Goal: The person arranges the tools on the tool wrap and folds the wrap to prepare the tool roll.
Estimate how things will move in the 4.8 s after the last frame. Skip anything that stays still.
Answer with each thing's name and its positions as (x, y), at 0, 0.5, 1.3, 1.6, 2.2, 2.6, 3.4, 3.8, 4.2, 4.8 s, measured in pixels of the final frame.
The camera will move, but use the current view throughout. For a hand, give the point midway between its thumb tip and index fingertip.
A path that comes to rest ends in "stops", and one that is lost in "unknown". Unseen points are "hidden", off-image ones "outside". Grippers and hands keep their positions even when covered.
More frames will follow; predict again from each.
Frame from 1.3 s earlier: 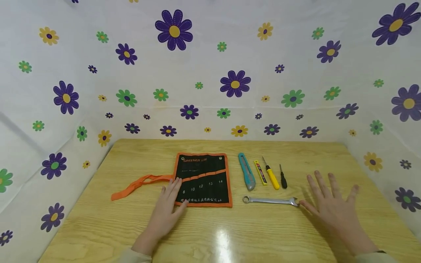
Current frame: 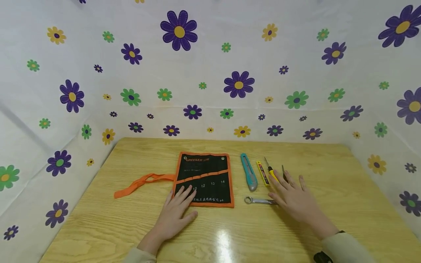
left hand: (199, 198) (200, 199) (199, 199) (199, 199) (197, 192) (196, 187) (194, 182) (193, 179) (192, 177) (190, 174)
right hand: (269, 182) (244, 179) (222, 171) (222, 172) unknown

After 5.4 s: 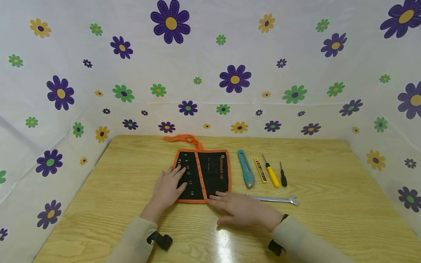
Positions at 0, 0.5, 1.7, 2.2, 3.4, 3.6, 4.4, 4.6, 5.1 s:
teal utility knife: (246, 169) (246, 169) (242, 168) (241, 169) (226, 180) (224, 186) (222, 190) (222, 191) (217, 192)
right hand: (212, 209) (233, 177) (243, 171) (245, 172) (237, 184) (236, 188) (231, 192) (229, 192) (223, 192)

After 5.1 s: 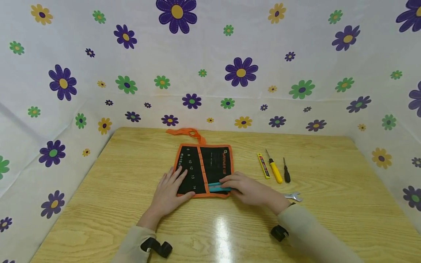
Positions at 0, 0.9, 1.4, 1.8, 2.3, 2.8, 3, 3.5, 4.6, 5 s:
teal utility knife: (222, 187) (220, 188) (217, 188) stops
yellow blade case: (264, 166) (264, 166) (264, 166) (264, 166) (264, 166) (264, 166) (264, 166) (261, 164) (252, 166) (248, 169)
right hand: (226, 188) (236, 187) (230, 187) (223, 188) (219, 188) (227, 185) (241, 176) (261, 166) (256, 171) (254, 173)

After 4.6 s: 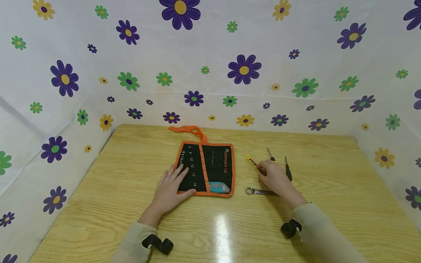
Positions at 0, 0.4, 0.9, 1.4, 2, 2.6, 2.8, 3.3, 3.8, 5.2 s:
yellow blade case: (255, 165) (252, 168) (250, 167) (239, 171) (227, 174) (221, 175) (218, 175) (216, 175) (214, 174) (211, 175)
right hand: (257, 170) (256, 171) (255, 169) (245, 172) (233, 176) (227, 176) (225, 176) (223, 175) (223, 174) (216, 175)

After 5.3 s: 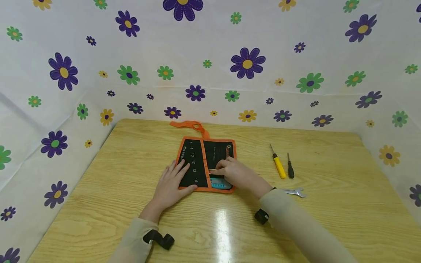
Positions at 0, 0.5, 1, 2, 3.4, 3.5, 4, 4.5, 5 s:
silver combination wrench: (289, 191) (289, 191) (289, 191) (289, 191) (289, 191) (289, 191) (289, 191) (276, 191) (275, 192)
right hand: (217, 171) (218, 172) (228, 173) (217, 173) (267, 183) (272, 185) (291, 191) (294, 190) (295, 191)

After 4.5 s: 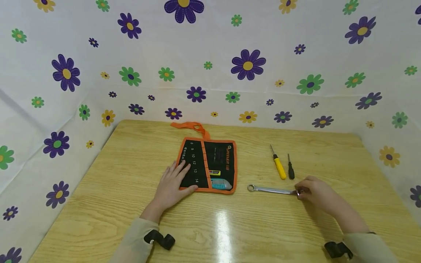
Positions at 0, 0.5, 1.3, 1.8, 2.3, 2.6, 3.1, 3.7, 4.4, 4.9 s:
silver combination wrench: (276, 191) (276, 192) (275, 189) (271, 183) (261, 174) (252, 168) (241, 164) (233, 163) (231, 164) (229, 163)
right hand: (295, 191) (295, 191) (292, 190) (288, 180) (278, 171) (266, 165) (253, 160) (245, 159) (243, 160) (241, 159)

